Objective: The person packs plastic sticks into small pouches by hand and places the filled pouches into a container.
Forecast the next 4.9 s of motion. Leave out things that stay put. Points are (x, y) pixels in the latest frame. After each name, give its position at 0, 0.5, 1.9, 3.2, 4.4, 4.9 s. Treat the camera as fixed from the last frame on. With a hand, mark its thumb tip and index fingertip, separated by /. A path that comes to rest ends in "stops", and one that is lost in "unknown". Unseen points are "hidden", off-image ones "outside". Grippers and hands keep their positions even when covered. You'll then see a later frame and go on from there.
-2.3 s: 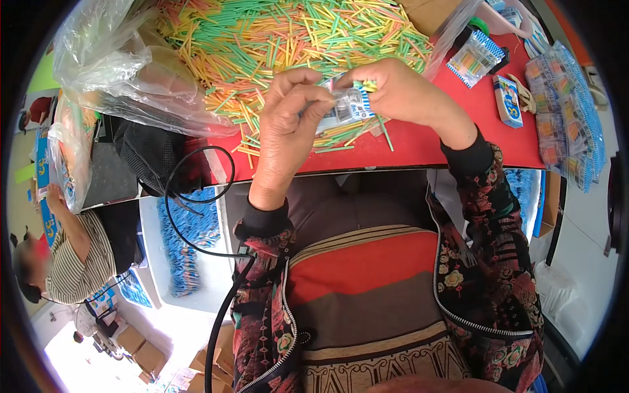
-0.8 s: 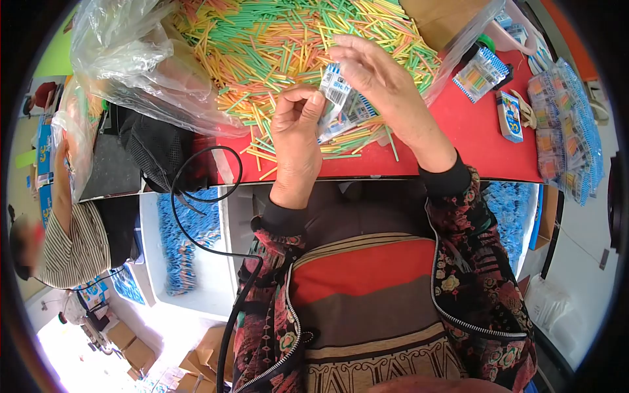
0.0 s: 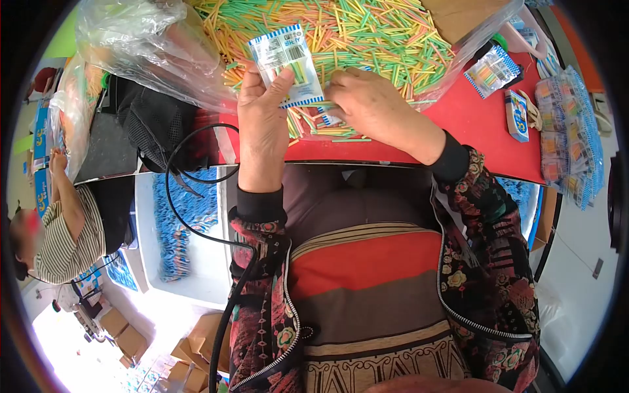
blue-edged clear pouch: (287, 67) (293, 66) (350, 83) (351, 85) (370, 72) (467, 90)
bunch of green and yellow plastic sticks: (293, 74) (297, 73) (346, 94) (349, 96) hidden (469, 96)
small pinch of plastic sticks: hidden hidden (401, 35) (363, 44) hidden hidden
left hand: (285, 70)/(277, 57) (272, 67)/(279, 56) (327, 74)/(343, 76) (326, 70)/(343, 70) (361, 87)/(361, 82) (384, 94)/(387, 74)
right hand: (336, 107)/(334, 97) (338, 101)/(331, 91) (397, 40)/(391, 40) (373, 48)/(367, 43) (390, 73)/(398, 34) (478, 104)/(471, 99)

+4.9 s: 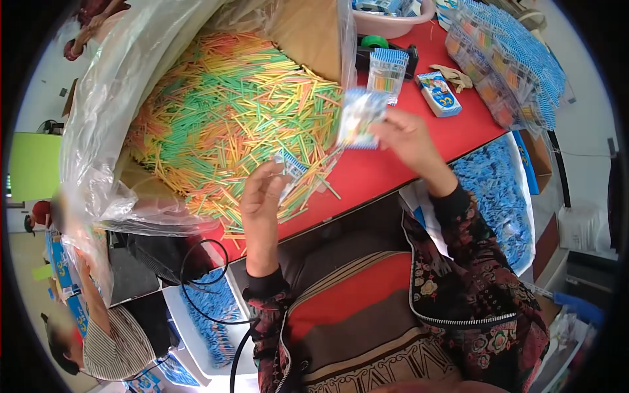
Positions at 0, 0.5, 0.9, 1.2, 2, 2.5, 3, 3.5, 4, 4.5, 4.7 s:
blue-edged clear pouch: (361, 119) (387, 75) stops
blue-edged clear pouch: (290, 171) (290, 171) (290, 171) (278, 171) (254, 170) (268, 179) (267, 174) (260, 183) (258, 184) (256, 186) (252, 187)
bunch of green and yellow plastic sticks: (362, 125) (381, 85) stops
left hand: (282, 180)/(277, 163) (257, 196)/(256, 189) (280, 188)/(277, 180) (277, 189)/(269, 175) (258, 174)/(229, 159) (267, 186)/(246, 171) (270, 183)/(262, 175) (260, 186)/(254, 187) (259, 185)/(254, 185) (257, 185)/(252, 186) (253, 186)/(248, 186)
right hand: (370, 127)/(364, 126) (385, 91)/(400, 91) (313, 153)/(309, 147) (293, 170)/(284, 160) (279, 159)/(270, 153) (282, 169)/(285, 169) (277, 166)/(294, 169) (277, 88)/(274, 79) (283, 72)/(282, 67) (276, 73)/(272, 70) (275, 73)/(271, 70)

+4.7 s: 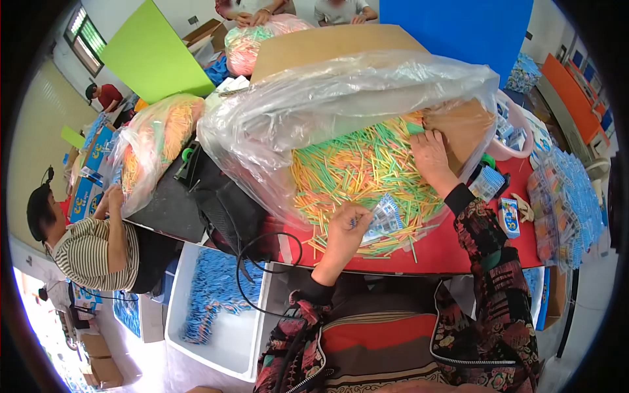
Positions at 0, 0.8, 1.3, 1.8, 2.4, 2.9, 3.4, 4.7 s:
blue-edged clear pouch: (369, 217) (370, 216) (370, 214) (396, 212) (378, 201) (374, 201) (373, 202) (381, 209)
bunch of mostly yellow plastic sticks: hidden hidden hidden hidden (402, 179) (402, 185) (422, 175) (406, 207)
left hand: (369, 216)/(367, 215) (372, 216)/(368, 214) (369, 214)/(368, 214) (388, 213)/(384, 214) (375, 207)/(381, 187) (372, 201)/(377, 192) (366, 207)/(366, 207) (376, 215)/(372, 212)
right hand: (417, 147)/(415, 143) (423, 147)/(420, 143) (431, 149)/(431, 144) (397, 205)/(395, 199) (394, 178)/(388, 170) (394, 186)/(386, 181) (412, 175)/(403, 170) (398, 213)/(398, 209)

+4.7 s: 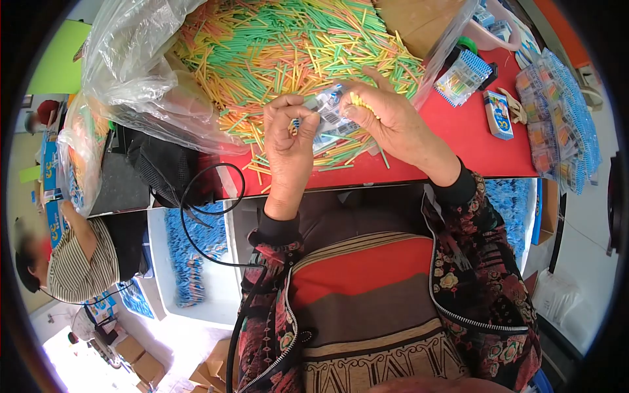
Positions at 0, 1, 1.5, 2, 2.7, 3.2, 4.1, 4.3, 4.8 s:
blue-edged clear pouch: (322, 108) (334, 113) (331, 105) (326, 104) (340, 108) (413, 113) (461, 79) stops
blue-edged clear pouch: (336, 128) (336, 128) (336, 128) (336, 128) (336, 128) (336, 128) (336, 128) (336, 128) (341, 115)
bunch of mostly yellow plastic sticks: (358, 100) (358, 80) (338, 93) (324, 108) (336, 117) (407, 118) (455, 88) stops
left hand: (319, 118)/(311, 115) (327, 122)/(325, 122) (325, 118)/(319, 116) (321, 116)/(314, 114) (332, 114)/(329, 106) (344, 124)/(345, 109) (328, 123)/(324, 114) (331, 123)/(325, 113) (328, 118)/(324, 117)
right hand: (346, 111)/(347, 105) (372, 68)/(342, 70) (341, 86)/(318, 65) (352, 81)/(338, 66) (352, 110)/(349, 97) (422, 112)/(416, 102) (371, 134)/(367, 121) (380, 123)/(380, 114) (353, 116)/(348, 107)

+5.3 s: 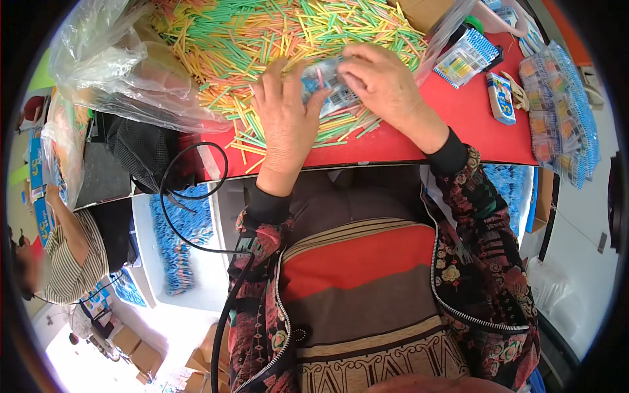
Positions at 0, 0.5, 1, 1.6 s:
blue-edged clear pouch: (322, 81) (322, 84) (330, 91) (318, 96)
left hand: (319, 90)/(302, 63) (315, 81)/(308, 65) (324, 94)/(321, 82) (321, 98)/(316, 97)
right hand: (348, 76)/(346, 68) (355, 67)/(353, 57) (342, 89)/(348, 91) (369, 3)/(369, 1)

